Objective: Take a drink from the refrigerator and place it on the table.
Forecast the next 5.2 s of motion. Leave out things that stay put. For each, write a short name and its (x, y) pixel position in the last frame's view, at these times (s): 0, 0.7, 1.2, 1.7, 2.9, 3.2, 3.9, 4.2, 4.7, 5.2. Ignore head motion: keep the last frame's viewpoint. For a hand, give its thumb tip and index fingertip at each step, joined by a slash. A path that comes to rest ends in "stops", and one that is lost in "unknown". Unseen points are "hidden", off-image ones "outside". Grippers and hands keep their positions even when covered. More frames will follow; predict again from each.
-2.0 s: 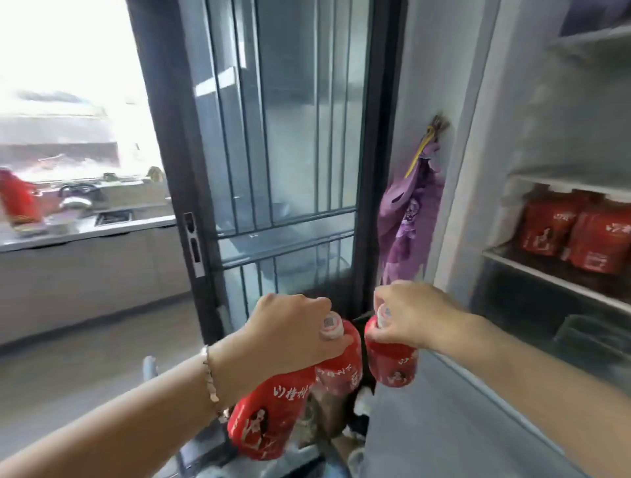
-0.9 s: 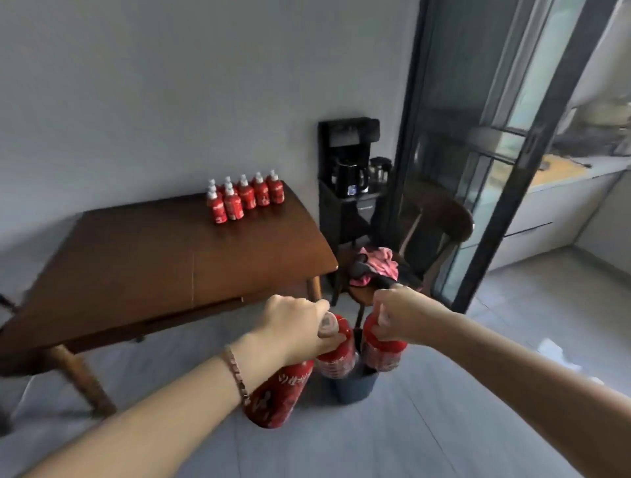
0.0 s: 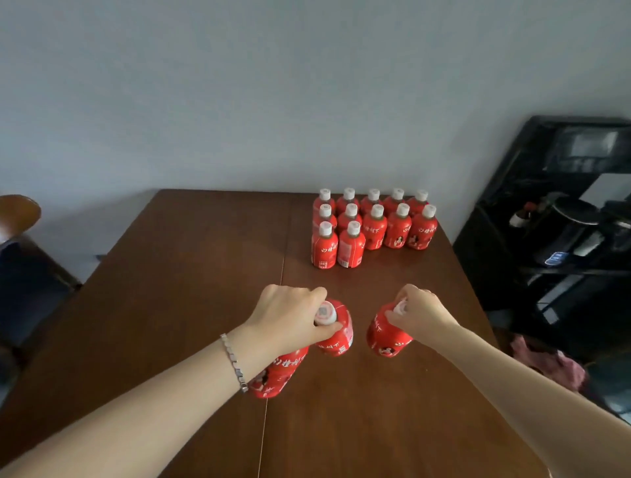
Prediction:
red juice bottle with white cap: (389, 331) (377, 240) (379, 236) (379, 236) (379, 236) (379, 236) hidden hidden hidden hidden
red juice bottle with white cap: (334, 327) (353, 249) (369, 251) (422, 258) (429, 238) (429, 238) hidden hidden hidden hidden
red juice bottle with white cap: (277, 371) (324, 266) (342, 265) (404, 256) (419, 225) (411, 219) hidden hidden hidden hidden
left hand: (346, 317)/(323, 301) (355, 256)/(340, 257) (370, 262)/(354, 258) (420, 259)/(405, 243) (419, 236)/(415, 235) (435, 250)/(424, 250) unknown
right hand: (386, 309)/(394, 299) (374, 222)/(382, 230) (388, 249)/(385, 251) (407, 276)/(415, 252) (429, 265)/(432, 268) (450, 276)/(454, 274) unknown

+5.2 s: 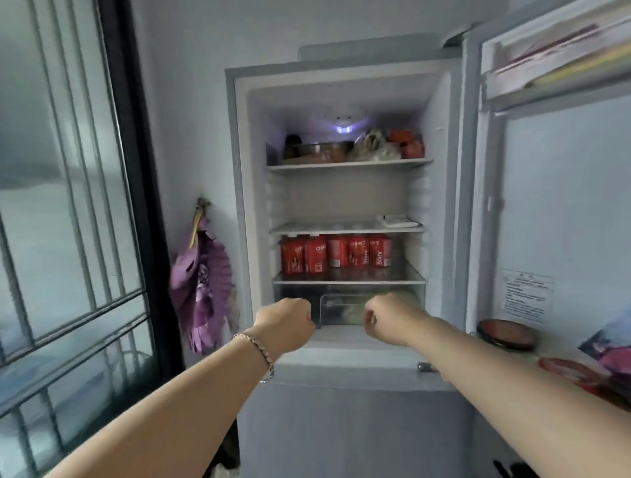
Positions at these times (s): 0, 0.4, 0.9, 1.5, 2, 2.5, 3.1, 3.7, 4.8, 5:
red juice bottle with white cap: (381, 250) (381, 250) (379, 250) (343, 262) (308, 263) (304, 265) (303, 264) (282, 293) (275, 299) (275, 299)
red juice bottle with white cap: (315, 253) (315, 253) (315, 253) (315, 253) (319, 251) (340, 263) (328, 259) (312, 286) (306, 292) (306, 292)
red juice bottle with white cap: (292, 254) (292, 254) (292, 254) (292, 254) (292, 254) (292, 254) (292, 254) (292, 254) (335, 262) (335, 263)
left hand: (305, 315)/(305, 322) (332, 265)/(333, 268) (344, 261)/(346, 261) (355, 244)/(346, 242) (315, 241)/(308, 242) (312, 240)/(307, 244) (322, 258)/(306, 247) (310, 268)/(302, 272) stops
right hand: (370, 323)/(370, 330) (368, 266)/(374, 265) (364, 255)/(385, 245) (325, 276)/(343, 255) (303, 251)/(321, 242) (328, 254)/(347, 243) (314, 271)/(322, 239) (303, 293)/(300, 254) (317, 252)/(330, 246) (324, 240)/(332, 245)

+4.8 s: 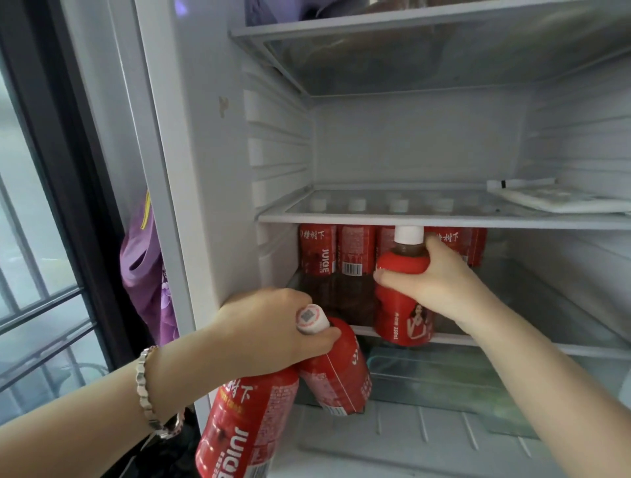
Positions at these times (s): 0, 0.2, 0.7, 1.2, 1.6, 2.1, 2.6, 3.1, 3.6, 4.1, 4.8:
red juice bottle with white cap: (246, 419) (248, 417) (239, 435) outside hidden hidden hidden hidden hidden hidden hidden
red juice bottle with white cap: (333, 363) (335, 361) (327, 377) outside hidden hidden hidden hidden hidden hidden hidden
red juice bottle with white cap: (404, 291) (407, 293) (401, 333) outside hidden hidden hidden hidden hidden hidden hidden
left hand: (349, 326)/(324, 319) (349, 323)/(325, 318) (346, 343)/(314, 335) outside unknown
right hand: (365, 270)/(391, 247) (383, 237)/(398, 248) (361, 271)/(381, 269) outside/(244, 437) unknown

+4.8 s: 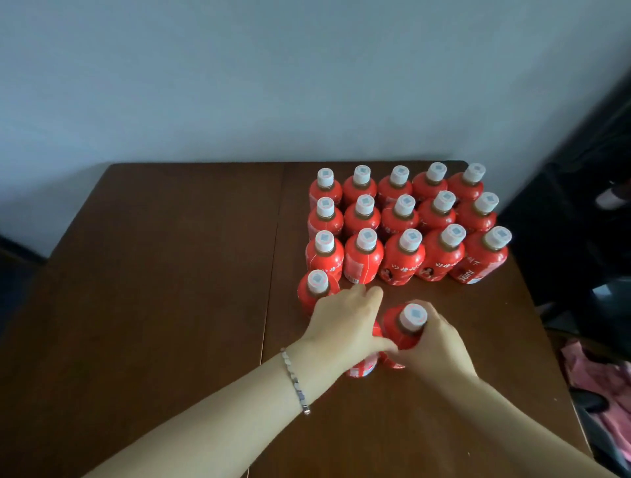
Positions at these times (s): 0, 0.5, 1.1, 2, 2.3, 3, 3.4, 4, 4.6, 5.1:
red juice bottle with white cap: (363, 353) (367, 289) (364, 292) (364, 292) (364, 292) hidden hidden hidden hidden hidden
red juice bottle with white cap: (402, 332) (409, 296) (412, 293) (403, 293) (403, 293) hidden hidden hidden hidden hidden
left hand: (402, 335)/(377, 297) (361, 281)/(326, 240) (339, 268)/(317, 265) (343, 302)/(336, 313) (375, 376)/(347, 385) unknown
right hand: (381, 350)/(402, 307) (379, 315)/(429, 280) (361, 311)/(422, 292) (390, 349)/(387, 345) (428, 399)/(432, 375) unknown

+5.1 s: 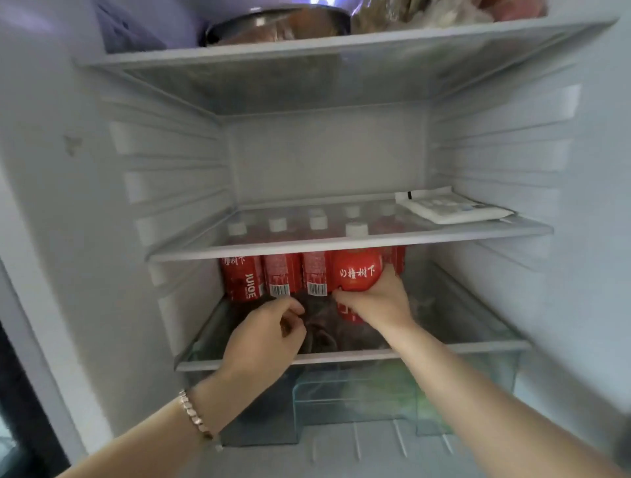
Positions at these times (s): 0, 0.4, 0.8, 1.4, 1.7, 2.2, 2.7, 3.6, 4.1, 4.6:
red juice bottle with white cap: (357, 277) (353, 303) (349, 323) (274, 333) (275, 341) (273, 341) (270, 340) (230, 425) (245, 381) (245, 378)
red juice bottle with white cap: (317, 271) (317, 271) (317, 271) (317, 271) (321, 270) (324, 267) (373, 310) (321, 358) (329, 323) (327, 323)
red juice bottle with white cap: (393, 259) (393, 259) (393, 259) (393, 259) (393, 259) (393, 259) (393, 259) (393, 259) (390, 251) (389, 284)
left hand: (302, 317)/(308, 304) (325, 269)/(316, 263) (310, 245)/(310, 254) (299, 260)/(277, 273) (299, 257)/(283, 273) (295, 257)/(281, 271) (298, 263)/(283, 272) (331, 303)/(299, 314) (340, 276)/(310, 279) (343, 278)/(309, 285)
right hand: (325, 298)/(363, 269) (315, 327)/(357, 288) (320, 323)/(329, 320) (320, 272)/(324, 265) (305, 267)/(342, 245) (301, 273)/(344, 248) (334, 333)/(380, 288) (351, 274)/(357, 268) (362, 268)/(393, 255) (355, 316)/(406, 280)

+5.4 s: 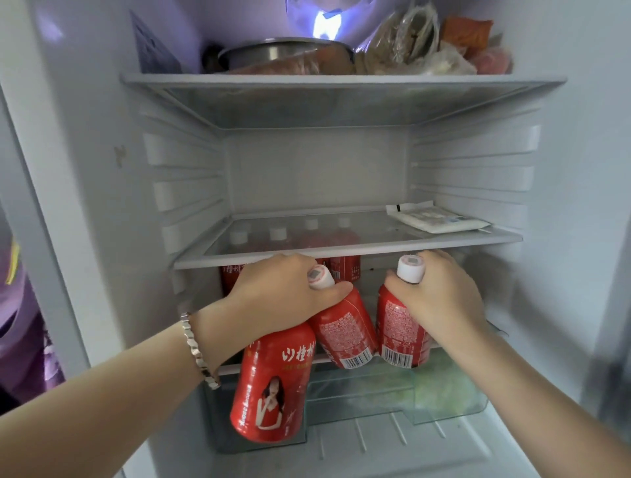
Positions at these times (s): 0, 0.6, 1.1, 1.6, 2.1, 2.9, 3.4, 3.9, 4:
red juice bottle with white cap: (274, 379) outside hidden hidden hidden hidden hidden hidden hidden
red juice bottle with white cap: (341, 323) outside hidden hidden hidden hidden hidden hidden hidden
red juice bottle with white cap: (404, 317) outside hidden hidden hidden hidden hidden hidden hidden
left hand: (356, 282)/(326, 284) outside unknown
right hand: (386, 269)/(408, 278) (261, 450)/(278, 413) unknown

